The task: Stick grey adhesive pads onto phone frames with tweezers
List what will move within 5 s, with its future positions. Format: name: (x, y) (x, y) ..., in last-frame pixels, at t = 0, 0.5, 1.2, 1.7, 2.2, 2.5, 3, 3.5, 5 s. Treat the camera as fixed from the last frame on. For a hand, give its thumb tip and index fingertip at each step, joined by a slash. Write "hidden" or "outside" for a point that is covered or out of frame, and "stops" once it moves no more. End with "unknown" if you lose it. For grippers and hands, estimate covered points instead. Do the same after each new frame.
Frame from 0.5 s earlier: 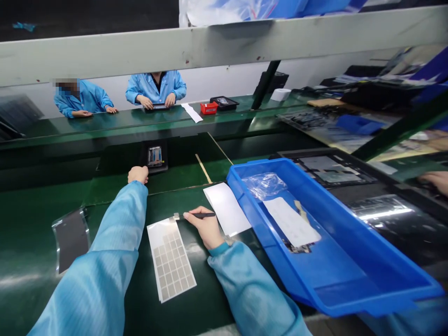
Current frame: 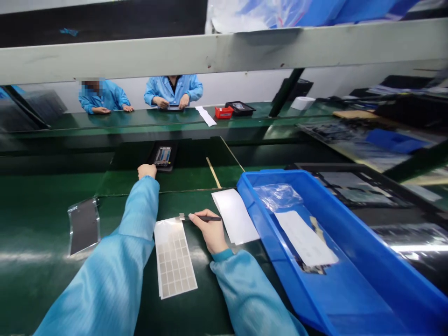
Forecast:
black tweezers: (206, 218) (207, 219) (211, 217) (204, 219) (154, 237) (147, 237) (143, 241) stops
black tray with phone frame: hidden hidden (123, 206) (128, 264) (132, 258) stops
small grey adhesive pad: (182, 217) (182, 218) (188, 212) (184, 216) (129, 250) (124, 245) stops
right hand: (191, 214)/(196, 218) (191, 215)/(196, 219) (195, 212)/(202, 213) (190, 215)/(198, 216) (136, 242)/(147, 242) (129, 240)/(138, 241) (129, 242)/(136, 244) stops

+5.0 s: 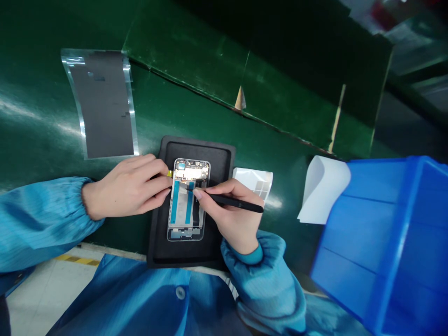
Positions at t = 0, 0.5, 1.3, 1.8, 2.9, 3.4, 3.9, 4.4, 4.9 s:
left hand: (168, 189)/(168, 184) (168, 189)/(169, 183) (168, 190)/(169, 184) (168, 190)/(169, 184) (168, 190)/(169, 185) (169, 190)/(170, 184) (168, 190)/(169, 184) (168, 190)/(169, 184) (168, 195)/(177, 183)

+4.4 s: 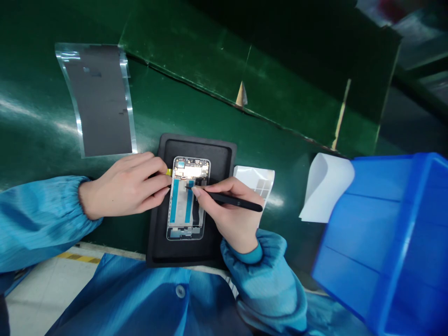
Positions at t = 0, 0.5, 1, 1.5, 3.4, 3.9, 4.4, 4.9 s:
black tweezers: (227, 199) (224, 199) (232, 196) (237, 198) (340, 219) (332, 218) (348, 208) (335, 203)
black tray with phone frame: hidden hidden hidden hidden (397, 2) (397, 2) (297, 118) (203, 226)
left hand: (167, 189)/(168, 183) (167, 193)/(176, 182) (166, 194)/(180, 182) (165, 198)/(182, 189) unknown
right hand: (195, 188)/(206, 192) (195, 188)/(205, 191) (204, 187)/(213, 191) (212, 186)/(218, 189) (326, 211)/(312, 205) (325, 199)/(320, 198) (344, 191)/(334, 189) (314, 181)/(317, 184)

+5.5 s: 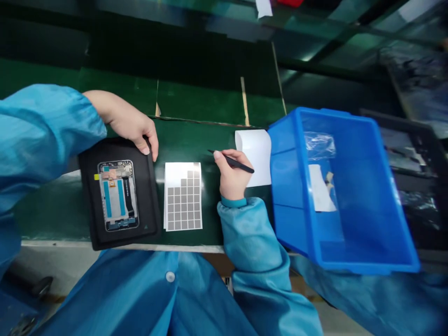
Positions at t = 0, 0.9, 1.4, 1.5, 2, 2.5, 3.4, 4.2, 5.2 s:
black tweezers: (233, 162) (205, 180) (206, 180) (205, 180) (205, 180) (214, 178) (195, 189) (180, 180) (148, 178)
small grey adhesive pad: hidden (185, 181) (185, 181) (185, 181) (185, 180) (187, 178) (171, 183) (158, 183) (135, 186)
left hand: (145, 151)/(151, 152) (173, 178)/(185, 170) (173, 180)/(185, 170) (174, 180)/(184, 170) (174, 180)/(184, 170) (173, 182)/(184, 171) (158, 181)/(160, 183) (103, 191)/(91, 199) (116, 190)/(110, 194)
right hand: (216, 151)/(222, 154) (187, 178)/(192, 176) (187, 178)/(192, 176) (187, 178)/(192, 176) (187, 179)/(193, 176) (194, 178)/(201, 175) (171, 188)/(181, 184) (157, 180)/(169, 179) (129, 179)/(137, 179)

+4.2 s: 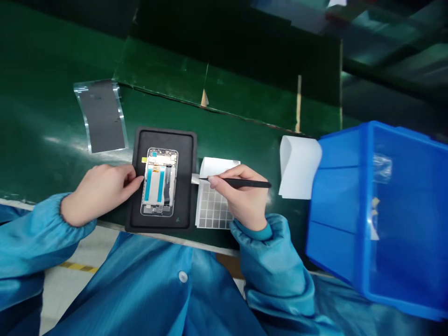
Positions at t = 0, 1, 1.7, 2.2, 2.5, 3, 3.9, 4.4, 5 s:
black tweezers: (237, 182) (195, 172) (195, 172) (195, 173) (194, 173) (193, 174) (198, 170) stops
dark adhesive sheet with clear edges: (102, 116) (102, 116) (102, 116) (102, 116) (102, 116) (102, 116) (102, 116) (102, 116) (108, 130)
small grey adhesive pad: (195, 178) (168, 177) (167, 177) (168, 177) (168, 177) hidden hidden hidden hidden
left hand: (140, 177)/(126, 184) (153, 179)/(146, 182) (153, 178)/(146, 181) (154, 179)/(146, 181) (153, 179)/(149, 177) (157, 183)/(162, 171) (158, 186)/(163, 178) (135, 157)/(137, 148) (114, 96)/(111, 95)
right hand: (208, 178)/(219, 179) (172, 170)/(179, 171) (172, 170)/(180, 170) (172, 170)/(180, 171) (173, 170)/(179, 171) (172, 171)/(179, 172) (174, 167)/(185, 167) stops

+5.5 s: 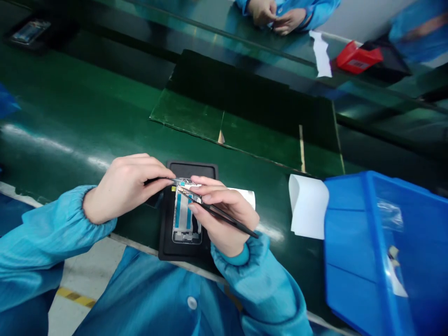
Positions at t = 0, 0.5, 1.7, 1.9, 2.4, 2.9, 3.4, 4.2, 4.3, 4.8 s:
black tweezers: (221, 213) (213, 209) (208, 203) (225, 191) (214, 193) (214, 193) (214, 193) (214, 196) (214, 195) (245, 206)
dark adhesive sheet with clear edges: (155, 192) (153, 187) (145, 186) (134, 188) (134, 170) stops
left hand: (171, 179)/(173, 178) (159, 180)/(158, 179) (158, 182)/(158, 181) (150, 165)/(148, 162) (175, 192)/(179, 188) (175, 194)/(180, 190) (175, 195)/(180, 189) (177, 200)/(184, 191) (176, 200)/(184, 191) (172, 201)/(178, 190)
right hand: (191, 202)/(204, 201) (179, 196)/(198, 196) (174, 192)/(193, 193) (194, 181)/(207, 186) (193, 188)/(202, 191) (192, 189)/(201, 192) (192, 189)/(202, 192) (193, 190)/(201, 193) (194, 190)/(202, 193) (220, 196)/(229, 201)

